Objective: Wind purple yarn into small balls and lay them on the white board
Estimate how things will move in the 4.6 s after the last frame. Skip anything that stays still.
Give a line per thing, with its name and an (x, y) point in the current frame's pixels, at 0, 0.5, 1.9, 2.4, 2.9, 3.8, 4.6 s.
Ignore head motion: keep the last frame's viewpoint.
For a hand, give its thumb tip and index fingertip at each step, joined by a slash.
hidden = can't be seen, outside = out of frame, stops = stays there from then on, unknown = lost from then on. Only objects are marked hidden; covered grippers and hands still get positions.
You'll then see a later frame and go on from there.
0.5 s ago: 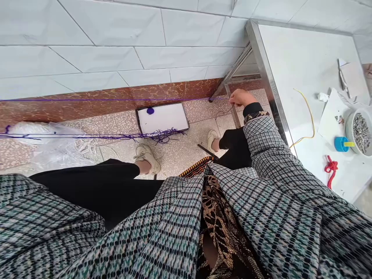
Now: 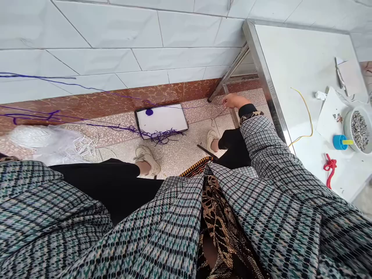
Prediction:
purple yarn ball: hidden (81, 93) hidden hidden (129, 107) (104, 104) (140, 107)
right hand: (226, 105)/(223, 105) (219, 87)/(215, 85) (235, 88)/(241, 84) unknown

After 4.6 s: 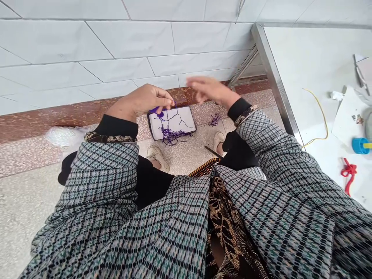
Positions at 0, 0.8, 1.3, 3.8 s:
purple yarn ball: (153, 111) (106, 122) (138, 115) (138, 117)
left hand: (175, 106)/(174, 109) (132, 116)/(130, 118) (161, 112)/(159, 112) (161, 113)/(159, 113)

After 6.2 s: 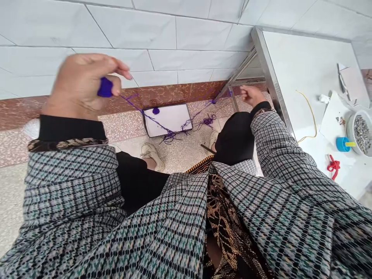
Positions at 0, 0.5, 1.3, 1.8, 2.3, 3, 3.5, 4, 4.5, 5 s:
purple yarn ball: (105, 88) (124, 82) (108, 73) (116, 72) (123, 72) (177, 63) (190, 69) (210, 61) (199, 82) (196, 61)
loose tangled purple yarn: (171, 134) (177, 134) (175, 133) (182, 138) (182, 137) (182, 134) stops
left hand: (127, 67)/(122, 73) (150, 54)/(135, 64) (104, 19)/(93, 44) unknown
right hand: (236, 89)/(237, 93) (240, 85)/(234, 94) (162, 112)/(153, 100) (176, 133)/(181, 136) (186, 95)/(183, 95) (166, 59)/(173, 63) (183, 54)/(186, 67) (202, 56)/(209, 57) (202, 85)/(197, 81) (187, 57)/(191, 62)

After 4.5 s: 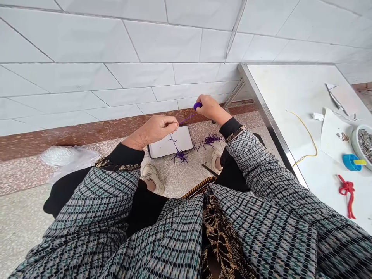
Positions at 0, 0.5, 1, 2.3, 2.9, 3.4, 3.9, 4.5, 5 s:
purple yarn ball: (198, 106) (191, 92) (188, 125) (221, 91) (182, 105) (193, 99) (191, 90) (194, 117) (203, 78)
loose tangled purple yarn: (181, 155) (180, 155) (183, 151) (181, 147) (192, 144) (186, 149) (185, 147) (186, 143) (188, 142)
left hand: (177, 125)/(172, 132) (180, 121)/(174, 127) (182, 118)/(174, 125) (172, 123)/(163, 128) (182, 115)/(182, 108) (185, 130)/(183, 135) (182, 126)/(181, 129) (177, 125)/(173, 129) (185, 128)/(182, 132)
right hand: (200, 109)/(195, 105) (183, 90)/(188, 93) (187, 126)/(186, 118) (217, 92)/(204, 89) (175, 102)/(182, 103) (191, 103)/(190, 99) (185, 90)/(189, 89) (196, 122)/(191, 118) (197, 72)/(198, 80)

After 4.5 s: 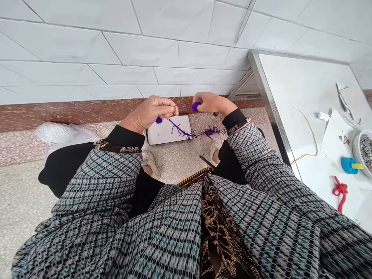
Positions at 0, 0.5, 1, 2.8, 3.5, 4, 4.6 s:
purple yarn ball: (196, 107) (210, 64) (198, 111) (255, 53) (259, 44) (250, 51) (252, 49)
loose tangled purple yarn: (185, 133) (188, 131) (189, 133) (175, 156) (185, 150) (183, 152) (187, 150)
left hand: (178, 112)/(174, 116) (186, 117)/(182, 120) (177, 118)/(170, 121) (179, 135)/(179, 131) unknown
right hand: (198, 112)/(193, 107) (204, 56)/(203, 66) (200, 113)/(196, 109) (264, 47)/(250, 42) (259, 46)/(258, 43) (249, 57)/(244, 40) (245, 55)/(236, 43)

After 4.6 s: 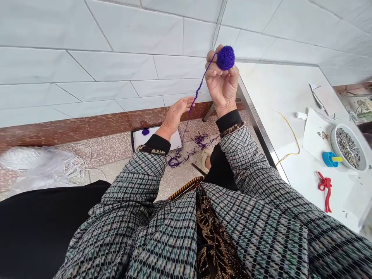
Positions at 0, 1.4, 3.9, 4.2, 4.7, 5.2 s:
purple yarn ball: (226, 58) (233, 57) (177, 91) (164, 93) (159, 88) (166, 105)
left hand: (186, 101)/(194, 100) (180, 104)/(182, 106) (159, 131)/(155, 129) (164, 100)/(165, 94) (162, 96)/(157, 97) (168, 112)/(161, 119)
right hand: (220, 64)/(210, 53) (231, 62)/(226, 46) (167, 78)/(176, 86) (154, 89)/(166, 92) (149, 79)/(160, 86) (165, 110)/(165, 103)

